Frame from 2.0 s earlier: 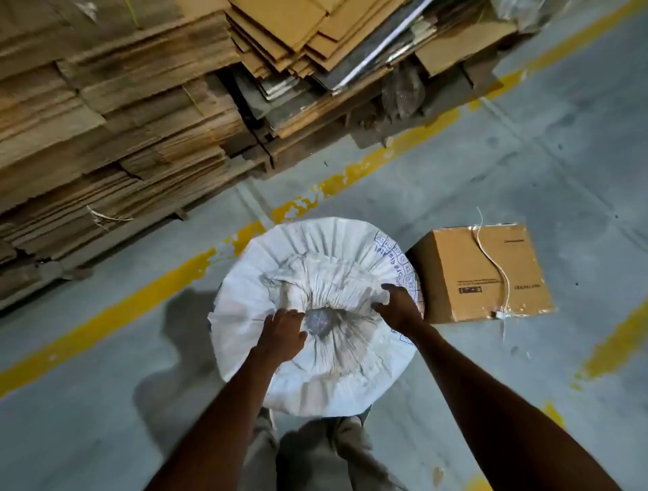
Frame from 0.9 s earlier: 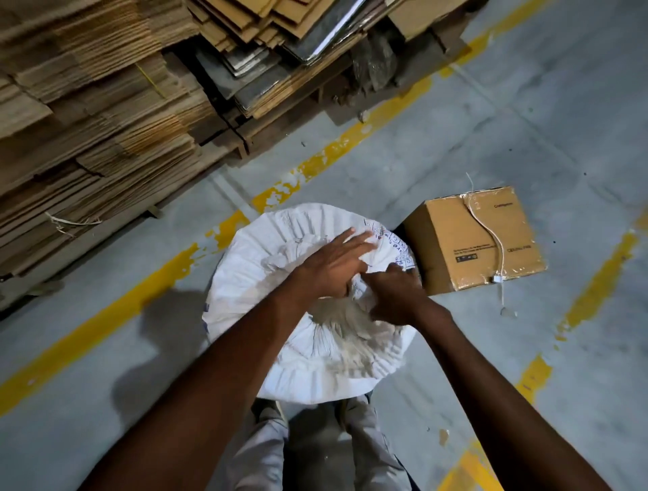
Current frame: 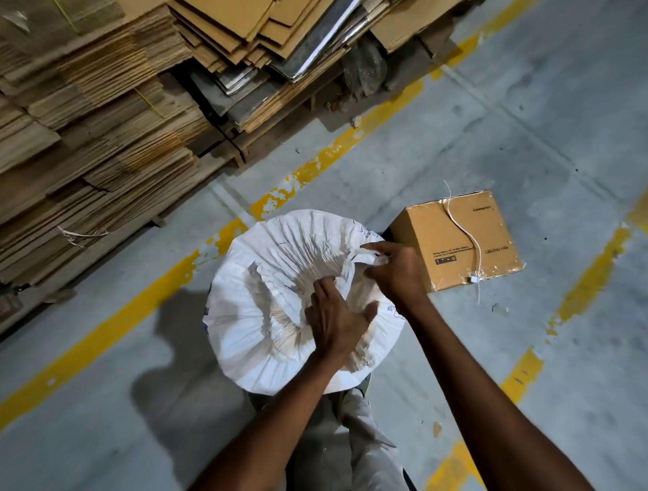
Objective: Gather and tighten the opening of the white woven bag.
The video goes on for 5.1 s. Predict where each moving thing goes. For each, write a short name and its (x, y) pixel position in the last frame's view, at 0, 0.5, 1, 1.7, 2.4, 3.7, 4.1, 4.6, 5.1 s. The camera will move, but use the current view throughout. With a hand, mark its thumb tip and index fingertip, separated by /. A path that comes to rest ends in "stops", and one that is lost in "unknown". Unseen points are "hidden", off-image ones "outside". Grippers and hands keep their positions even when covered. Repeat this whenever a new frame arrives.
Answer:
left hand: (380, 299)/(337, 283) (341, 296)/(342, 282) (349, 336)/(342, 306) (316, 298)/(324, 296) (271, 305)/(281, 290) (298, 290)/(311, 283) (305, 318)/(285, 284) (288, 301)/(307, 287) (277, 325)/(279, 289)
right hand: (367, 273)/(363, 251) (382, 269)/(376, 241) (340, 298)/(345, 289) (334, 311)/(345, 281) (342, 289)/(347, 293) (302, 303)/(305, 271) (316, 296)/(327, 284) (301, 312)/(310, 272) (308, 306)/(315, 290)

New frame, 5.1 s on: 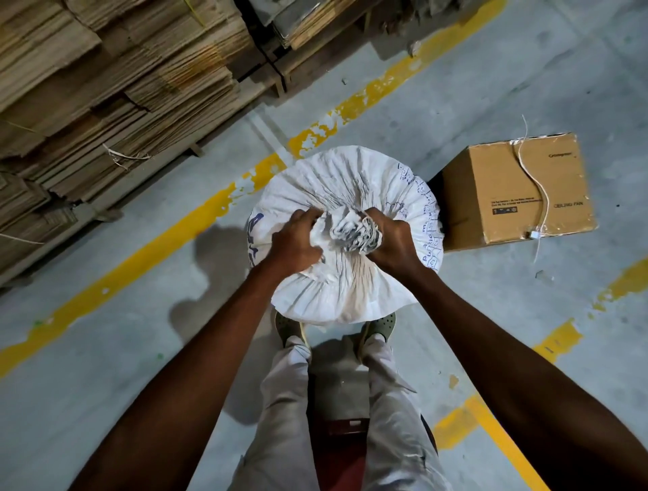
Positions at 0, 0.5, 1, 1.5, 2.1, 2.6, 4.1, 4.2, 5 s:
white woven bag: (343, 236) (340, 235) (345, 233) (347, 230) (351, 228) (343, 228) (346, 263) (347, 277) (351, 266)
left hand: (318, 253)/(322, 217) (318, 215)/(341, 214) (341, 223)/(356, 212) (352, 257)/(338, 234) (318, 256)/(302, 216) (353, 244)/(348, 226) (352, 239)/(347, 221) (361, 252)/(359, 229) (354, 231)/(348, 208)
right hand: (352, 237)/(361, 220) (351, 232)/(362, 215) (337, 239)/(352, 198) (340, 245)/(364, 211) (339, 218)/(363, 193) (322, 257)/(359, 187) (333, 234)/(344, 207) (339, 238)/(352, 215) (353, 217)/(380, 203)

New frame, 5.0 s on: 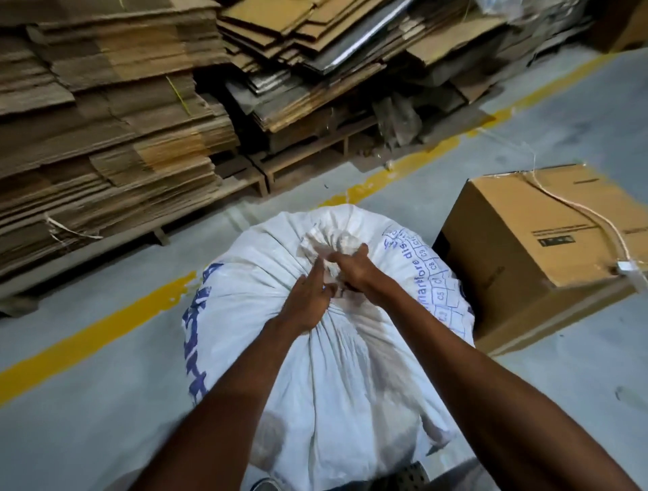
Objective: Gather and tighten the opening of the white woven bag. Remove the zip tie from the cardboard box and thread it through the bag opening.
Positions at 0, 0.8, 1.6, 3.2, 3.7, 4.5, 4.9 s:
white woven bag: (326, 339) (340, 322) (381, 317) (322, 345) (317, 347) (326, 343) (324, 347)
white zip tie: (581, 208) (581, 208) (562, 204) (412, 197) hidden hidden hidden
left hand: (330, 286)/(320, 253) (350, 232)/(345, 232) (540, 222)/(564, 187) (338, 274)/(325, 268) (319, 299)/(335, 274) (327, 252)/(308, 277) (309, 276)/(291, 298)
right hand: (325, 257)/(365, 248) (377, 240)/(383, 208) (605, 240)/(609, 239) (446, 234)/(434, 247) unknown

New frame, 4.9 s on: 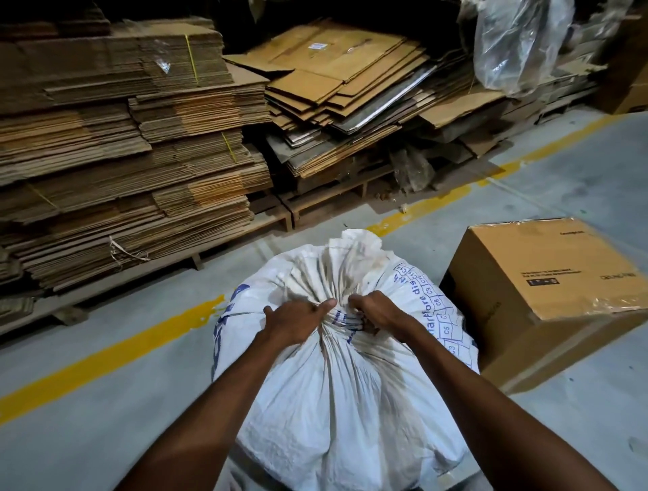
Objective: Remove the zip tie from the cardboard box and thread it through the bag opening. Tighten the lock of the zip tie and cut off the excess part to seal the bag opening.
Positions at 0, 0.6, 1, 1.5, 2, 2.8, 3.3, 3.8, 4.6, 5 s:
white zip tie: hidden (326, 309) (330, 303) (339, 304) (374, 295) (376, 310) (368, 313) (367, 314) (365, 315) (371, 309)
left hand: (333, 297)/(316, 316) (302, 316)/(309, 317) (307, 304)/(315, 307) (338, 315)/(338, 309) (351, 302)/(368, 291) (357, 290)/(364, 287) (348, 309)/(352, 317) (347, 310)/(353, 320) (348, 309)/(356, 315) (368, 307)/(373, 311)
right hand: (351, 303)/(359, 317) (344, 307)/(371, 326) (341, 305)/(366, 329) (346, 303)/(371, 324) (372, 306)/(364, 305) (376, 312)/(362, 301) (378, 312)/(360, 295) (375, 310)/(358, 293) (376, 309)/(358, 296) (379, 306)/(369, 297)

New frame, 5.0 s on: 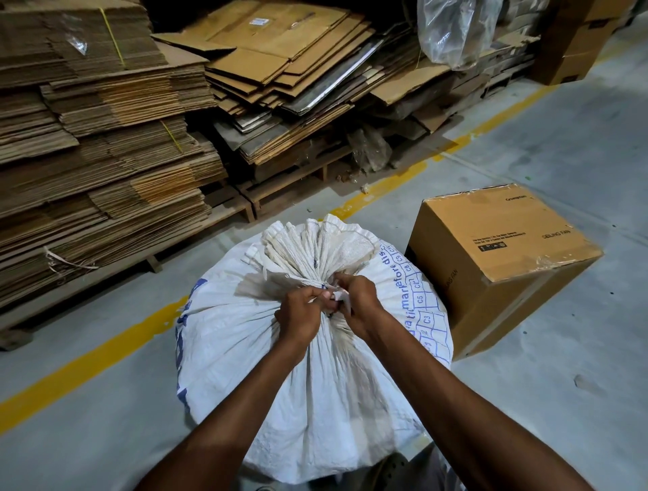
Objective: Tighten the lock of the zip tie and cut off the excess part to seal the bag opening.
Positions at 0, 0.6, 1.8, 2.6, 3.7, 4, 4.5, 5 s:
white zip tie: (333, 293) (340, 296) (345, 303) (356, 304) (338, 302) (336, 309) (335, 332) (335, 333)
left hand: (330, 290)/(335, 294) (328, 313)/(328, 296) (332, 308)/(334, 306) (347, 307)/(345, 301) (339, 312)/(333, 301) (326, 318)/(324, 313) (326, 333)/(322, 339) (325, 334)/(331, 330)
right hand: (341, 289)/(330, 281) (355, 299)/(354, 297) (361, 300)/(354, 301) (355, 302)/(356, 307) (356, 297)/(351, 304) (362, 302)/(350, 307) (352, 333)/(349, 339) (348, 338)/(355, 355)

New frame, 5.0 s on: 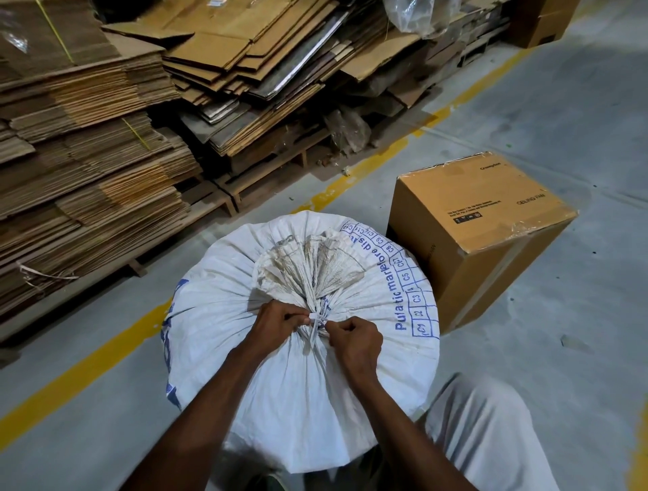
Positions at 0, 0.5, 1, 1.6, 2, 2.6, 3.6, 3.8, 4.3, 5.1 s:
left hand: (306, 321)/(312, 316) (304, 321)/(308, 317) (305, 321)/(306, 316) (301, 322)/(301, 312) (294, 323)/(299, 313) (302, 318)/(304, 311) (302, 298)/(306, 303) (304, 303)/(305, 305) (304, 307)/(305, 314) (310, 314)/(308, 315)
right hand: (328, 323)/(337, 339) (327, 326)/(341, 340) (329, 324)/(340, 333) (330, 320)/(332, 327) (317, 325)/(325, 329) (318, 298)/(321, 316) (310, 303)/(318, 306) (310, 309)/(319, 314) (314, 309)/(324, 317) (316, 319)/(321, 322)

